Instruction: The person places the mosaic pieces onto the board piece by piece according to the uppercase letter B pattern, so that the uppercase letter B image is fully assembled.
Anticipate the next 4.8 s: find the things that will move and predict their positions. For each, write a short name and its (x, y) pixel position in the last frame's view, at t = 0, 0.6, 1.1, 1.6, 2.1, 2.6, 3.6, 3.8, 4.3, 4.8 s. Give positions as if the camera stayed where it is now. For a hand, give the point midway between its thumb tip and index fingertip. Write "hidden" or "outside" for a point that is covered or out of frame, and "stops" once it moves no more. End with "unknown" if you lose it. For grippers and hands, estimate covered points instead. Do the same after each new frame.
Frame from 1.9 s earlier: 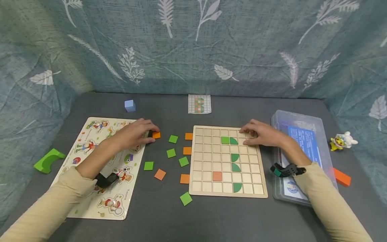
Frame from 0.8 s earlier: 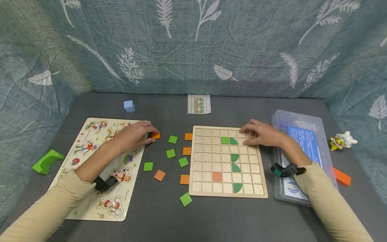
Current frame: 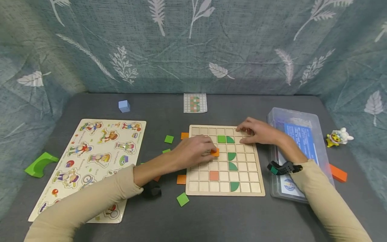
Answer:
orange square tile: (184, 136) (184, 136) (184, 136) (184, 136) (184, 136) (185, 136) (211, 137) stops
left hand: (206, 154) (205, 157) (196, 145) (175, 134) (177, 135) (178, 136) (203, 138) (204, 140) (206, 140) (195, 133)

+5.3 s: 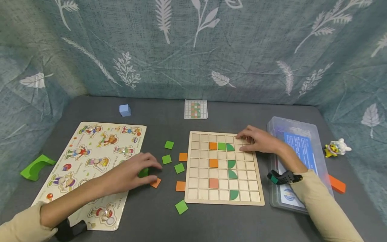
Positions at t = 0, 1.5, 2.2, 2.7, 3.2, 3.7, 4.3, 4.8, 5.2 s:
salmon-orange square tile: (155, 182) (157, 183) (158, 182) (174, 172) (225, 172) stops
left hand: (154, 171) (154, 182) (155, 183) (171, 173) (216, 171) (216, 173) (210, 174) (170, 187) (173, 189)

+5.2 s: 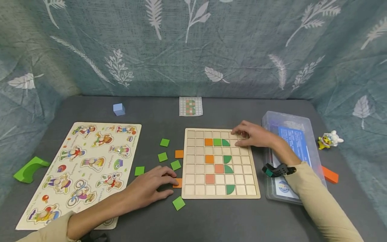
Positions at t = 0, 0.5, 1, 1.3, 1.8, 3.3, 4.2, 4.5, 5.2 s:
orange square tile: (178, 183) (178, 183) (191, 169) (227, 151) stops
orange square tile: (179, 154) (179, 154) hidden hidden hidden (180, 154) (179, 154) (200, 163) (222, 190)
left hand: (169, 186) (170, 187) (184, 171) (217, 155) (218, 153) (173, 156) (173, 154) (193, 165) (212, 191)

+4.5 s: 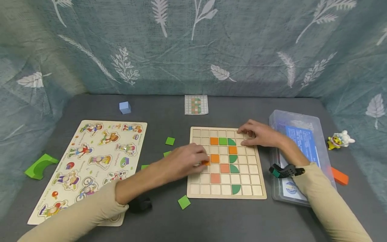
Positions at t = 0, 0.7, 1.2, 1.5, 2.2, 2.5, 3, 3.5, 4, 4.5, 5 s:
orange square tile: (206, 162) (228, 190) stops
green square tile: (145, 167) (145, 167) (145, 167) (145, 167) (145, 170) (145, 170) (146, 166) (207, 153) (214, 150) stops
left hand: (198, 164) (218, 190) (193, 176) (146, 167) (142, 171) (142, 170) (143, 167) (199, 155) (208, 152) (207, 153) (178, 138)

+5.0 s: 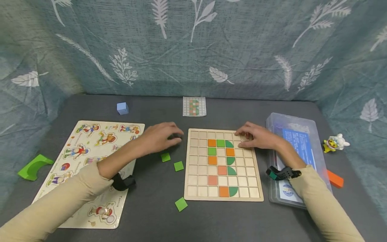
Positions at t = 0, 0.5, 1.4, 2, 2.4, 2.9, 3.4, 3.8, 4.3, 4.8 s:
green square tile: (168, 142) (168, 142) (169, 142) (179, 141) (219, 159) stops
left hand: (176, 139) (162, 141) (163, 143) (175, 143) (212, 163) (216, 163) (215, 163) (216, 164) (199, 165) (171, 168)

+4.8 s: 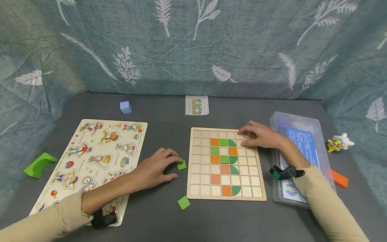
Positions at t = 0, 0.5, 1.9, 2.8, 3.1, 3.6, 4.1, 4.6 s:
green square tile: (168, 155) (168, 155) (215, 168) stops
left hand: (174, 167) (168, 158) (209, 171) (196, 179) (180, 202) (177, 206) (177, 205) (174, 206)

